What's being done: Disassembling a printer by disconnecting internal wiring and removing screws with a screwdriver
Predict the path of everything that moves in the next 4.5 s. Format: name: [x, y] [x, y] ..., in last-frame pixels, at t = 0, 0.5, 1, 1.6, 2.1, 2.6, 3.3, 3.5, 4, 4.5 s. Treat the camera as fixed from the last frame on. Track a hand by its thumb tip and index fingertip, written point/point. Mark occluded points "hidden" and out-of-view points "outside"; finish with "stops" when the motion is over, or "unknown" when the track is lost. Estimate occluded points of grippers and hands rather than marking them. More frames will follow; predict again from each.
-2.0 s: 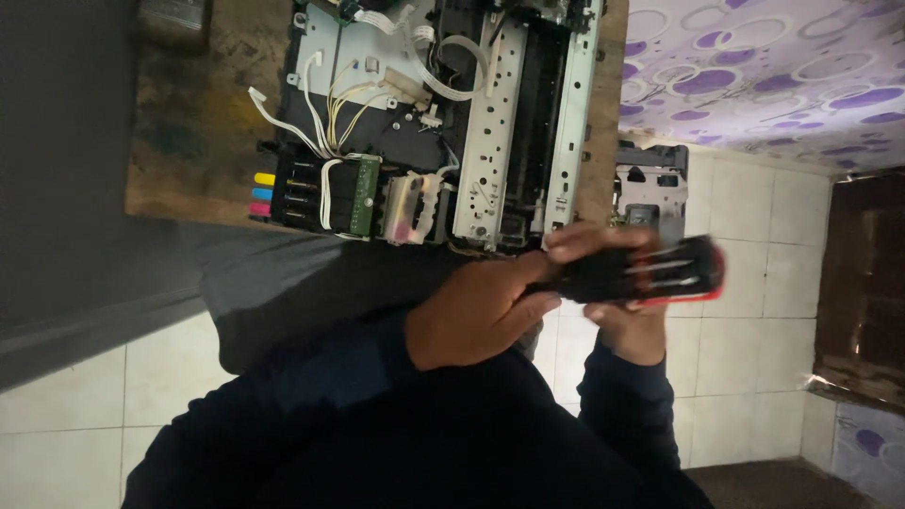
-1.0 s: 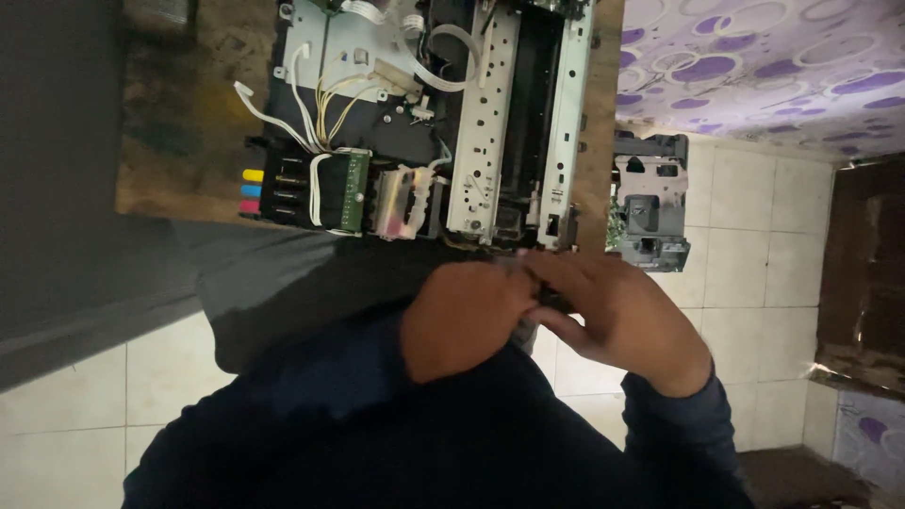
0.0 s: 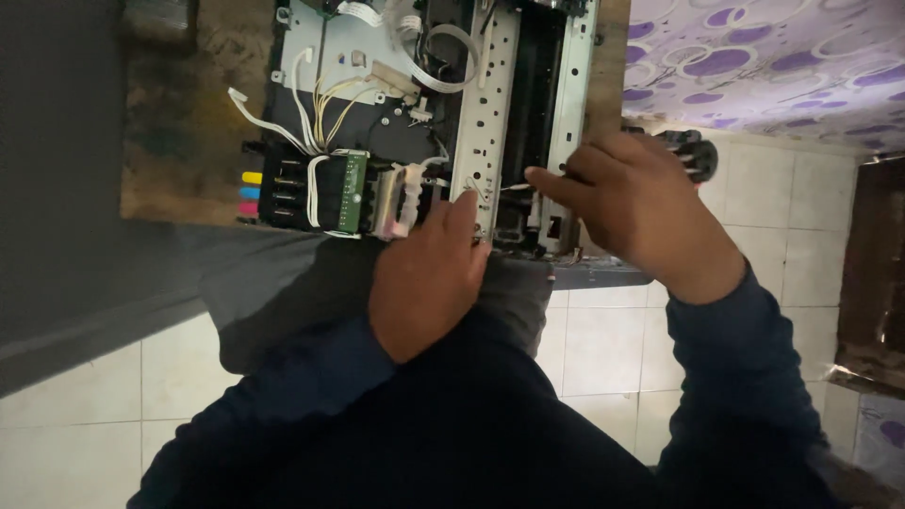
black and red multi-bit screwdriver: [653, 161] [623, 126] [624, 132] [624, 135] [627, 128] [620, 123] [624, 116] [616, 112] [630, 125] [611, 107]
left hand: [487, 247]/[472, 195] [490, 275]/[462, 207] [446, 143]/[453, 158] [473, 156]/[459, 175] [478, 163]/[472, 165] [483, 160]/[475, 169] [481, 157]/[474, 167] [497, 166]/[481, 166] [486, 163]/[477, 170] [489, 165]/[480, 171]
right hand: [598, 175]/[535, 169] [548, 168]/[504, 163] [545, 166]/[500, 166] [529, 170]/[495, 171] [524, 166]/[504, 177] [523, 161]/[501, 180] [533, 157]/[517, 182] [521, 155]/[506, 183] [535, 166]/[503, 182] [504, 152]/[496, 173]

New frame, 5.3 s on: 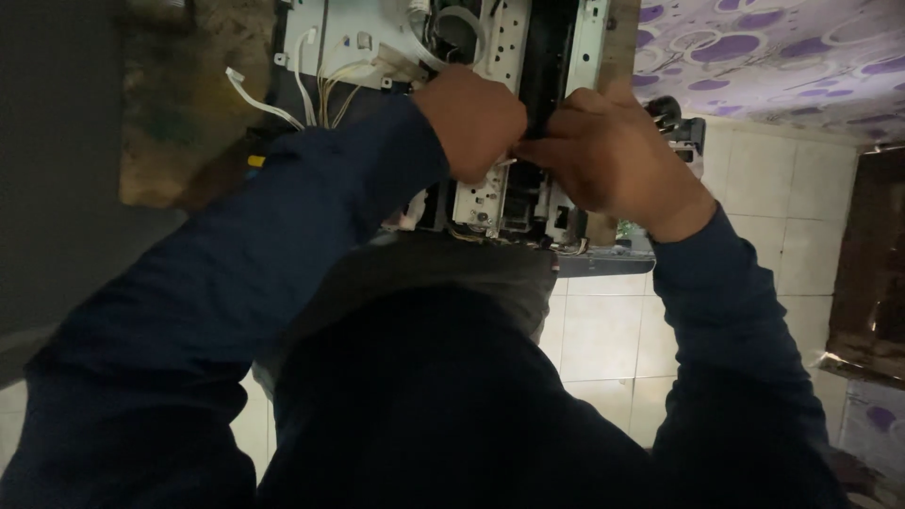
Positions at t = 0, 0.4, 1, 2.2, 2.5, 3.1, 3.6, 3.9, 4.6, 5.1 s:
black and red multi-bit screwdriver: [651, 119] [692, 150] [681, 216] [657, 211] [657, 212] [653, 215] [660, 220] [652, 234] [543, 299] [526, 259]
small wire spring: hidden hidden hidden [358, 102] [377, 102] [395, 111] [410, 119] stops
left hand: [485, 160]/[480, 149] [464, 144]/[478, 152] [470, 124]/[467, 142] [337, 76]/[349, 95] [365, 84]/[372, 87] [394, 104]/[394, 78] [394, 70]/[393, 47] [453, 184]/[455, 172] [549, 325]/[546, 292] [504, 264]/[526, 215]
right hand: [547, 144]/[514, 155] [583, 163]/[559, 155] [647, 189]/[630, 173] [635, 198]/[628, 175] [633, 198]/[626, 175] [626, 202]/[619, 179] [634, 201]/[626, 179] [674, 192]/[680, 172] [590, 246]/[607, 224] [573, 344]/[566, 202]

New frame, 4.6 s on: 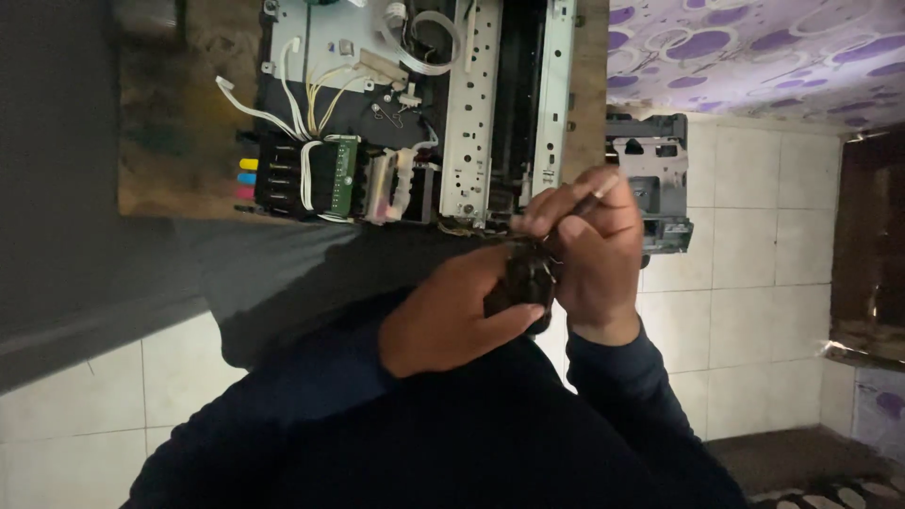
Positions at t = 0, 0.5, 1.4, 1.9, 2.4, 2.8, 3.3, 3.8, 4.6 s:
black and red multi-bit screwdriver: [523, 280] [502, 240] [481, 255] [477, 258] [468, 265] [464, 243] [479, 244] [490, 310] [472, 358]
left hand: [531, 307]/[528, 277] [483, 248]/[504, 203] [494, 259]/[509, 213] [496, 279]/[510, 221] [489, 259]/[503, 229] [499, 263]/[493, 210] [522, 273]/[497, 225] [491, 348]/[519, 281] [518, 334]/[526, 285]
right hand: [562, 223]/[577, 202] [547, 310]/[533, 179] [457, 305]/[492, 270] [468, 308]/[498, 276] [481, 301]/[486, 291] [490, 277]/[496, 265] [508, 274]/[498, 280] [573, 251]/[575, 261] [503, 352]/[495, 300]

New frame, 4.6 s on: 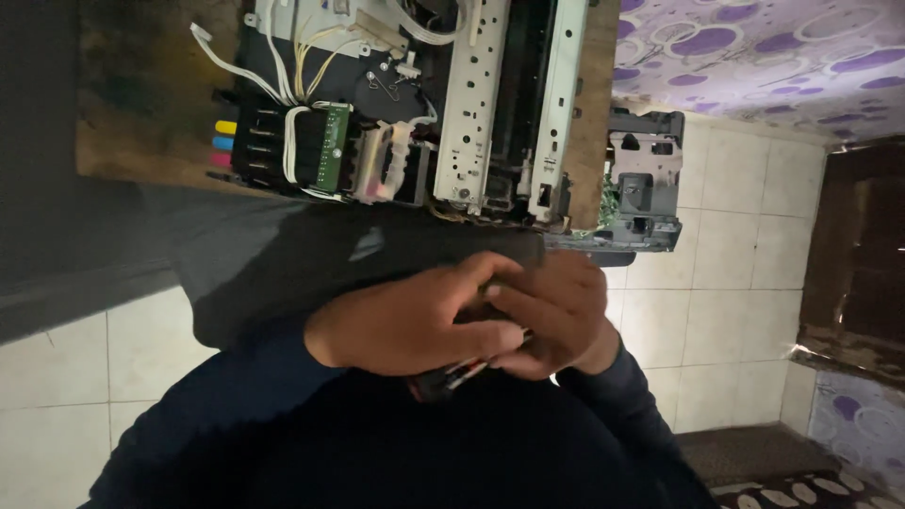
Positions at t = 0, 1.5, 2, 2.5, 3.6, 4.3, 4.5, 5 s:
black and red multi-bit screwdriver: [464, 353] [716, 41] [649, 81] [614, 123] [540, 154] [585, 115] [578, 119] [574, 124]
left hand: [515, 331]/[523, 278] [491, 172]/[506, 114] [488, 161]/[485, 153] [407, 83]/[409, 86] [427, 282]/[458, 272] [481, 148]/[503, 106] [499, 167]/[492, 166] [503, 176]/[482, 163]
right hand: [497, 349]/[490, 293] [668, 58]/[635, 60] [562, 89]/[569, 67] [542, 118]/[554, 111] [479, 175]/[496, 118] [539, 158]/[542, 92] [559, 145]/[609, 35] [532, 164]/[611, 9]

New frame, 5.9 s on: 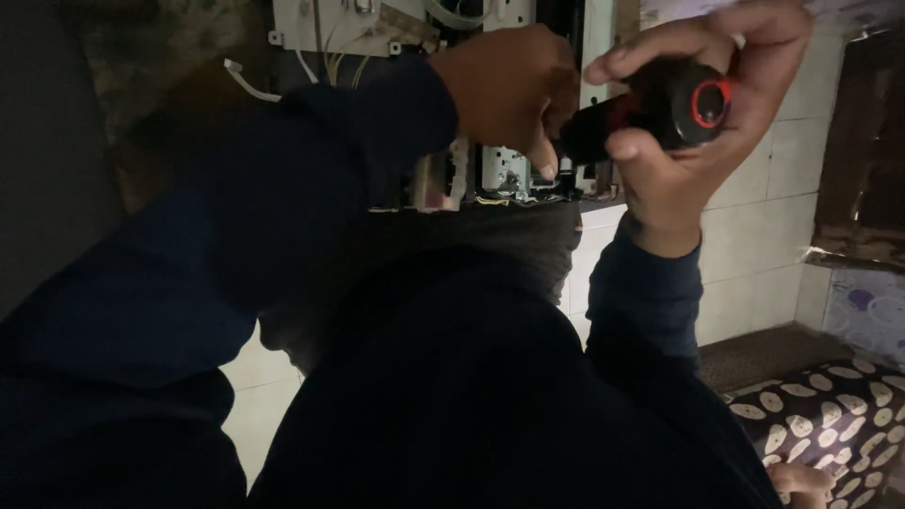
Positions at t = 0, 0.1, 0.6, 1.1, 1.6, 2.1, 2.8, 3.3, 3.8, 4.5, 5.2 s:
black and red multi-bit screwdriver: [643, 117] [649, 117] [648, 104] [659, 130] [654, 103] [665, 98] [692, 120] [680, 149] [678, 147] [671, 135] [639, 125]
opened printer chassis: [443, 73] [443, 73] [443, 73] [443, 73] [443, 73] [443, 73] [443, 73] [454, 83] stops
left hand: [552, 177]/[537, 143] [549, 176]/[537, 146] [554, 182]/[540, 146] [548, 176]/[534, 149] [555, 174]/[534, 144] [570, 147]/[547, 144] [342, 223]/[296, 117] [359, 232]/[342, 137] [354, 222]/[347, 130] [403, 229]/[381, 135] [529, 155]/[521, 143]
right hand: [609, 151]/[708, 31] [631, 137]/[703, 58] [595, 119]/outside [602, 149]/outside [619, 167]/outside [633, 124]/[770, 11] [663, 130]/[742, 63] [670, 163]/[733, 91] [657, 165]/[725, 89] [651, 157]/[733, 82] [711, 187]/[680, 98]

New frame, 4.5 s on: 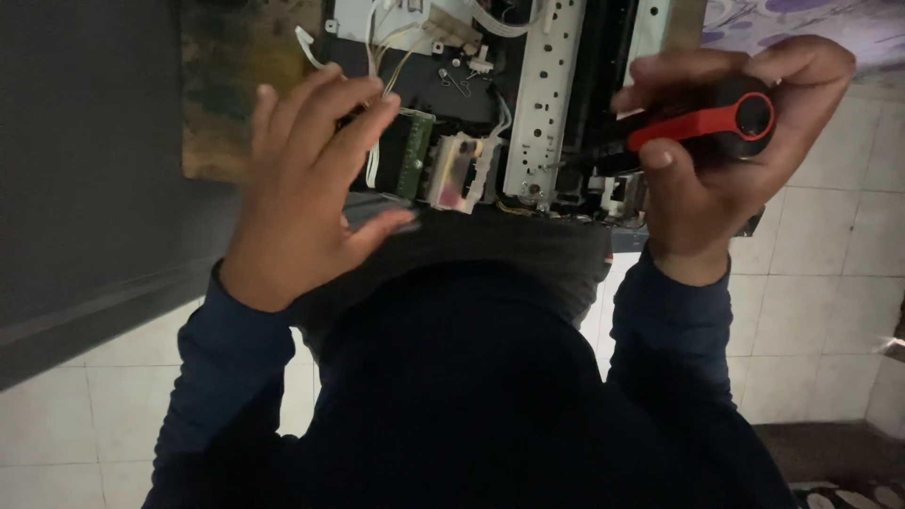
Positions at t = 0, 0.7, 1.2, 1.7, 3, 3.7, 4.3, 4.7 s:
black and red multi-bit screwdriver: [679, 130] [663, 134] [645, 91] [662, 88] [683, 142] [824, 208] [806, 195] [806, 188]
left hand: [411, 211]/[396, 109] [554, 162]/[548, 151] [570, 171]/[572, 141] [580, 177]/[575, 139] [542, 162]/[536, 158] [469, 52]/[453, 53] [432, 93]/[427, 80] [456, 71]/[441, 61]
right hand: [653, 149]/[753, 79] [714, 186]/[693, 92] [663, 204]/outside [595, 137]/[726, 18] [681, 153]/[794, 45] [889, 242]/[868, 212] [848, 212]/outside [858, 207]/[885, 167]

